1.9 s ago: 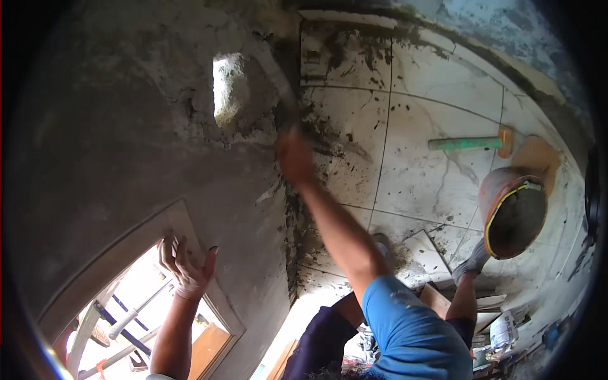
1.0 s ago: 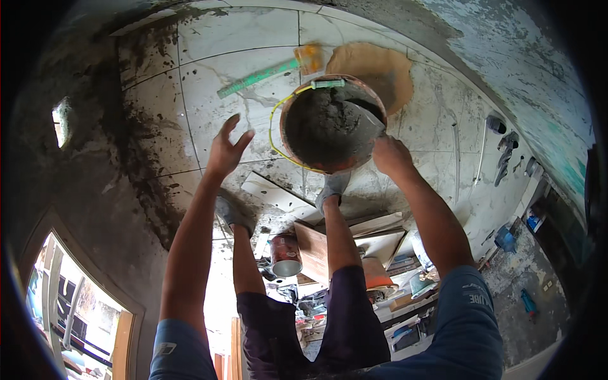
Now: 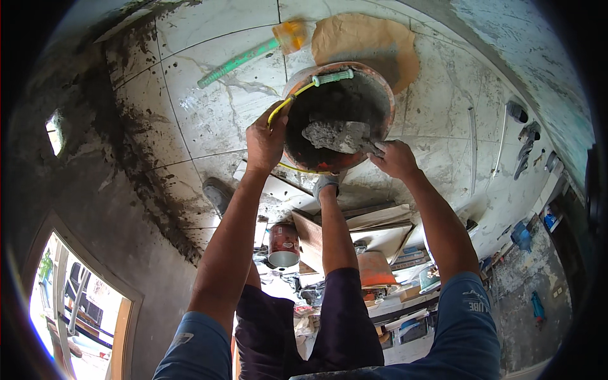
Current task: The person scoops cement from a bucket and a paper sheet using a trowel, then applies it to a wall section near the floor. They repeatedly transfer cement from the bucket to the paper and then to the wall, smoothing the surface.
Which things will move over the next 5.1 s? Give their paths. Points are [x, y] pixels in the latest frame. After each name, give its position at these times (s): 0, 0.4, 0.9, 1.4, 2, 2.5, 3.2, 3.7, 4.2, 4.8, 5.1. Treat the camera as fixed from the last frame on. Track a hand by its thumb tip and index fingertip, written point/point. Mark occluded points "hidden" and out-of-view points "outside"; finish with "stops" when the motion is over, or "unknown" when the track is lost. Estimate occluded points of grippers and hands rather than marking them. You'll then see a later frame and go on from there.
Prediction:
metal trowel with wooden handle: [346, 138] [334, 136] [211, 119] [173, 46] [124, 74] [105, 104] [144, 86] [114, 125] [354, 147] [325, 128] [319, 136]
left hand: [284, 117]/[284, 104] [275, 113]/[275, 101] [157, 154]/[148, 143] [90, 227]/[73, 219] [88, 236]/[73, 229] [86, 242]/[70, 234] [83, 239]/[68, 232] [84, 233]/[70, 225] [82, 226]/[69, 217] [75, 225]/[62, 217] [75, 224]/[62, 216]
right hand: [370, 155]/[377, 151] [360, 158]/[366, 150] [226, 169]/[222, 163] [148, 85]/[153, 87] [122, 99]/[130, 96] [105, 129]/[111, 124] [130, 128]/[133, 119] [114, 165]/[119, 158] [366, 197]/[378, 193] [336, 159]/[346, 161] [327, 166]/[334, 162]

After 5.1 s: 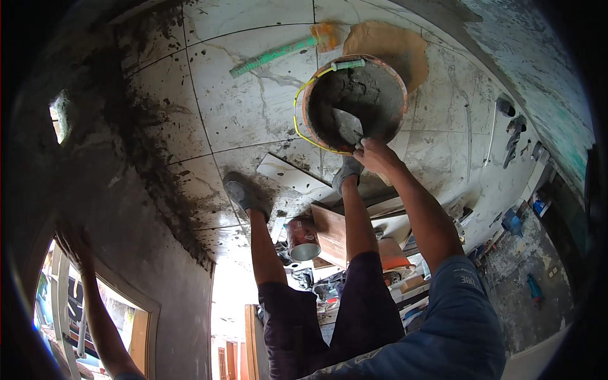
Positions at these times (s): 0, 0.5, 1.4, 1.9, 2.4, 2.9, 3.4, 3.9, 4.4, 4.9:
metal trowel with wooden handle: [350, 128] [363, 131] [255, 63] [175, 171] [397, 122] [364, 133] [372, 110] [212, 50] [310, 151] [372, 107]
left hand: [81, 226]/[65, 217] [83, 224]/[68, 215] [87, 234]/[72, 223] [88, 231]/[76, 220] [81, 227]/[66, 218] [81, 226]/[66, 216] [87, 224]/[72, 213] [93, 217]/[80, 206] [89, 221]/[77, 208] [236, 279]/[225, 270]
right hand: [358, 155]/[363, 152] [377, 158]/[380, 155] [204, 109]/[207, 108] [173, 216]/[179, 210] [410, 148]/[414, 152] [379, 158]/[388, 148] [377, 151]/[375, 152] [171, 90]/[178, 82] [306, 211]/[319, 198] [390, 144]/[394, 128]

